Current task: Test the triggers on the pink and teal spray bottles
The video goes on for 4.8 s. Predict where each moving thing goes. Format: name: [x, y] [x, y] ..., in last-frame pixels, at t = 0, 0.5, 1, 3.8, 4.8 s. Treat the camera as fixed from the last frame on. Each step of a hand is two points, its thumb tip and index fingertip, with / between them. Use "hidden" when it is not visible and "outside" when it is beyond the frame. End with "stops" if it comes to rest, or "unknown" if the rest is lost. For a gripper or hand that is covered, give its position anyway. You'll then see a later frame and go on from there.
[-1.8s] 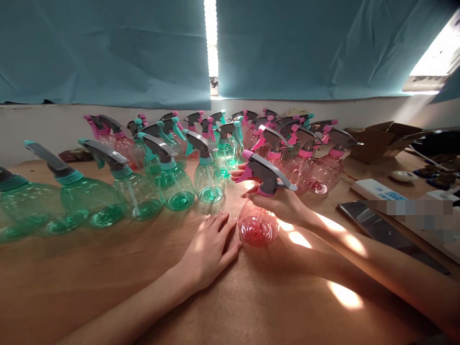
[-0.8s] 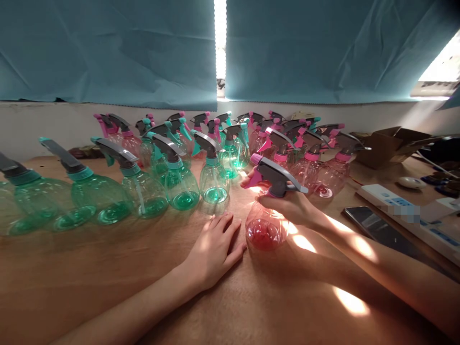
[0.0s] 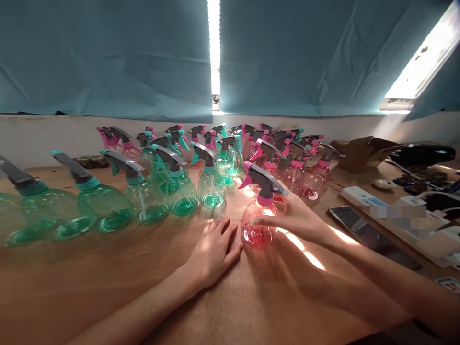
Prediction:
pink spray bottle: [261, 210] [252, 192] [242, 183] [240, 176] [240, 176]
pink spray bottle: [269, 168] [269, 168] [269, 168] [298, 219] [282, 209]
left hand: [241, 244]/[239, 227] [240, 244]/[238, 226] [240, 244]/[238, 226] [288, 258]/[272, 209] [255, 261]/[249, 221]
right hand: [254, 222]/[254, 193] [246, 201]/[253, 181] [236, 185]/[244, 173] [285, 240]/[284, 210] [254, 204]/[249, 187]

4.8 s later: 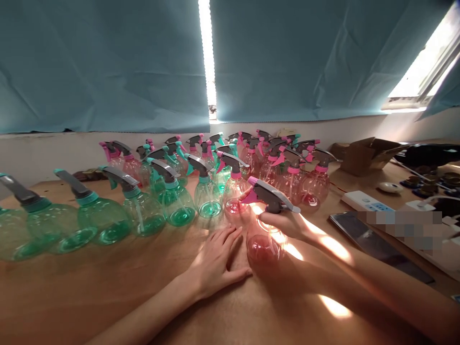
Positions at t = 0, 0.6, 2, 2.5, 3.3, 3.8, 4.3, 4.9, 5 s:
left hand: [252, 274]/[246, 231] [247, 267]/[244, 234] stops

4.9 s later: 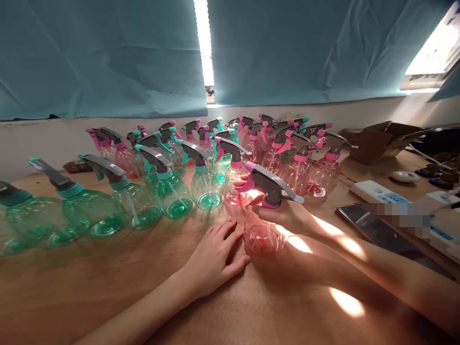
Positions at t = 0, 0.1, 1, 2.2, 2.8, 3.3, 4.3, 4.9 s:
right hand: [248, 209]/[236, 193] [248, 209]/[236, 193] [247, 204]/[238, 189] [249, 202]/[240, 189] [249, 204]/[239, 192] [249, 205]/[239, 191] [259, 207]/[242, 180] [254, 204]/[242, 164]

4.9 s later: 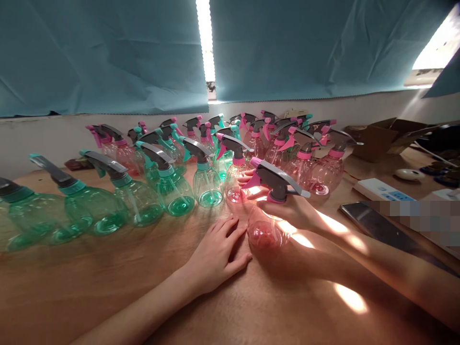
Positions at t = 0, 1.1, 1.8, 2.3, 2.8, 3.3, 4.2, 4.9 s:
right hand: [257, 202]/[245, 161] [261, 202]/[242, 172] [255, 198]/[247, 185] [254, 198]/[244, 184] [252, 197]/[244, 185] [246, 208]/[244, 178] unknown

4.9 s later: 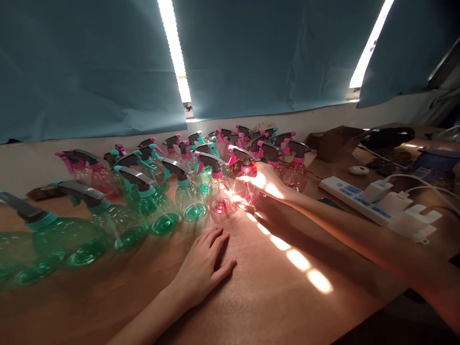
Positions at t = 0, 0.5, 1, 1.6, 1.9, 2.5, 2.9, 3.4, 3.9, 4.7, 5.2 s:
pink spray bottle: [271, 169] [271, 169] [271, 170] [283, 197] [254, 223] [229, 239] [223, 230] [224, 225] [226, 225] [228, 222] [230, 220]
left hand: [233, 259]/[230, 235] [232, 257]/[231, 237] [256, 243]/[258, 230] [271, 242]/[263, 215] [268, 249]/[242, 207] [233, 281]/[218, 231] [213, 273]/[207, 239] [211, 272]/[207, 241] [211, 269]/[209, 242] stops

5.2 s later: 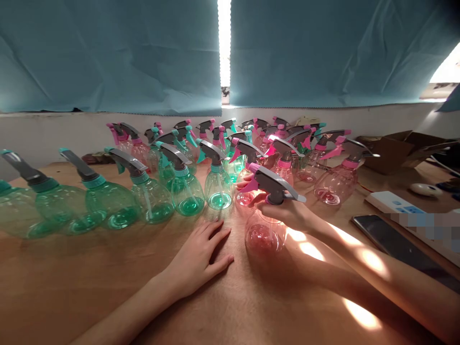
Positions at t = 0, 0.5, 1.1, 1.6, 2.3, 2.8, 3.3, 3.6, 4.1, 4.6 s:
right hand: [259, 210]/[240, 191] [261, 212]/[244, 195] [255, 208]/[238, 183] [254, 210]/[234, 185] [258, 211]/[237, 189] [259, 212]/[236, 189] [263, 213]/[254, 205] [260, 214]/[236, 191] stops

